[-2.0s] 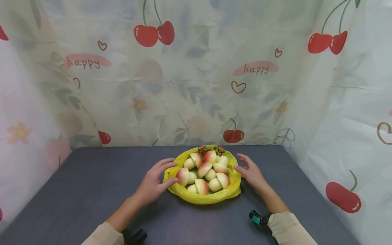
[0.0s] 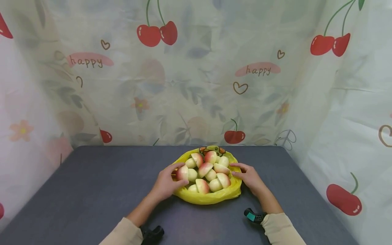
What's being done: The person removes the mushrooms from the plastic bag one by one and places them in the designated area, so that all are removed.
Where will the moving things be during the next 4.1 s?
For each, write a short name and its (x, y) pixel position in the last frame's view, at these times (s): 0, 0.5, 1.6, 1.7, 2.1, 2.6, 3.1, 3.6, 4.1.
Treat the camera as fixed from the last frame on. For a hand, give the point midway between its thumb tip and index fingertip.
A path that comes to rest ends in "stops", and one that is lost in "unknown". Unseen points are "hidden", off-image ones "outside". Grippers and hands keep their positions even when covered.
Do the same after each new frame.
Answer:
cream mushroom with red-tipped cap: (186, 174) (175, 166) (157, 158) stops
left hand: (187, 171) (176, 163) (157, 154) (157, 153) (157, 150) (158, 151) (157, 151) (155, 151) (163, 155)

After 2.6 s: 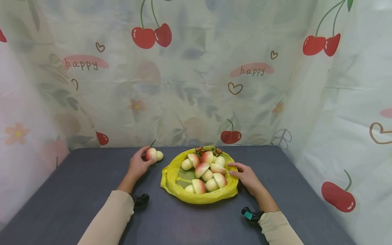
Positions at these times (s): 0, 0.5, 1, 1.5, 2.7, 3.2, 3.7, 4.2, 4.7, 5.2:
cream mushroom with red-tipped cap: (196, 188) (196, 188) (196, 188) (196, 188) (196, 188) (196, 188) (196, 190) (196, 189) (193, 182) (190, 172)
left hand: (154, 152) (154, 152) (151, 153) (159, 156) (190, 170) (197, 178) (197, 185) (196, 185) (194, 179) (189, 169)

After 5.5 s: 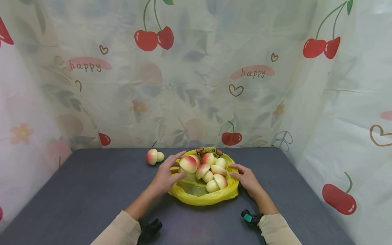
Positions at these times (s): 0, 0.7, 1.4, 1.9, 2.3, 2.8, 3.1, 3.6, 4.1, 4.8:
cream mushroom with red-tipped cap: (187, 166) (166, 155) (144, 152) (137, 152) (137, 154) stops
left hand: (187, 162) (166, 153) (144, 149) (138, 149) (138, 150) (138, 150) (138, 151) (137, 151) (138, 153) (157, 148)

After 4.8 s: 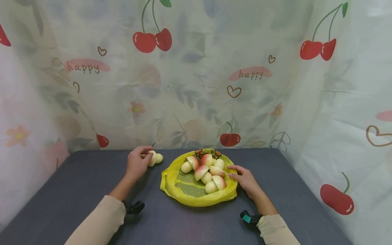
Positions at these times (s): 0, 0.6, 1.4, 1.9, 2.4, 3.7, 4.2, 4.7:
cream mushroom with red-tipped cap: (190, 164) (190, 164) (190, 164) (192, 164) (192, 164) (181, 171) (167, 175) (153, 168)
left hand: (155, 150) (180, 155) (191, 161) (193, 161) (192, 161) (180, 170) (167, 173) (152, 167)

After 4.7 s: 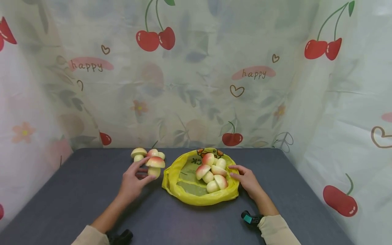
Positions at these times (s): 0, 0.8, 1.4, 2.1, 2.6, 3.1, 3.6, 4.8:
cream mushroom with red-tipped cap: (155, 166) (134, 159) (122, 162) (118, 159) (121, 159) stops
left hand: (154, 165) (134, 158) (122, 160) (118, 156) stops

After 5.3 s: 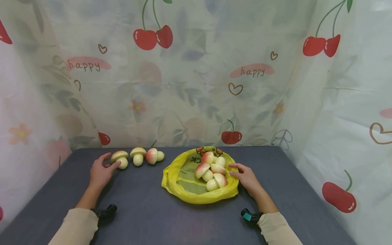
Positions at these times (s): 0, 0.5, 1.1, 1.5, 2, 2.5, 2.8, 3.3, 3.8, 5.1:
left hand: (118, 156) (122, 154) (142, 155) (159, 159) (175, 165) (190, 166) (195, 165) (203, 163) (208, 165) (205, 175)

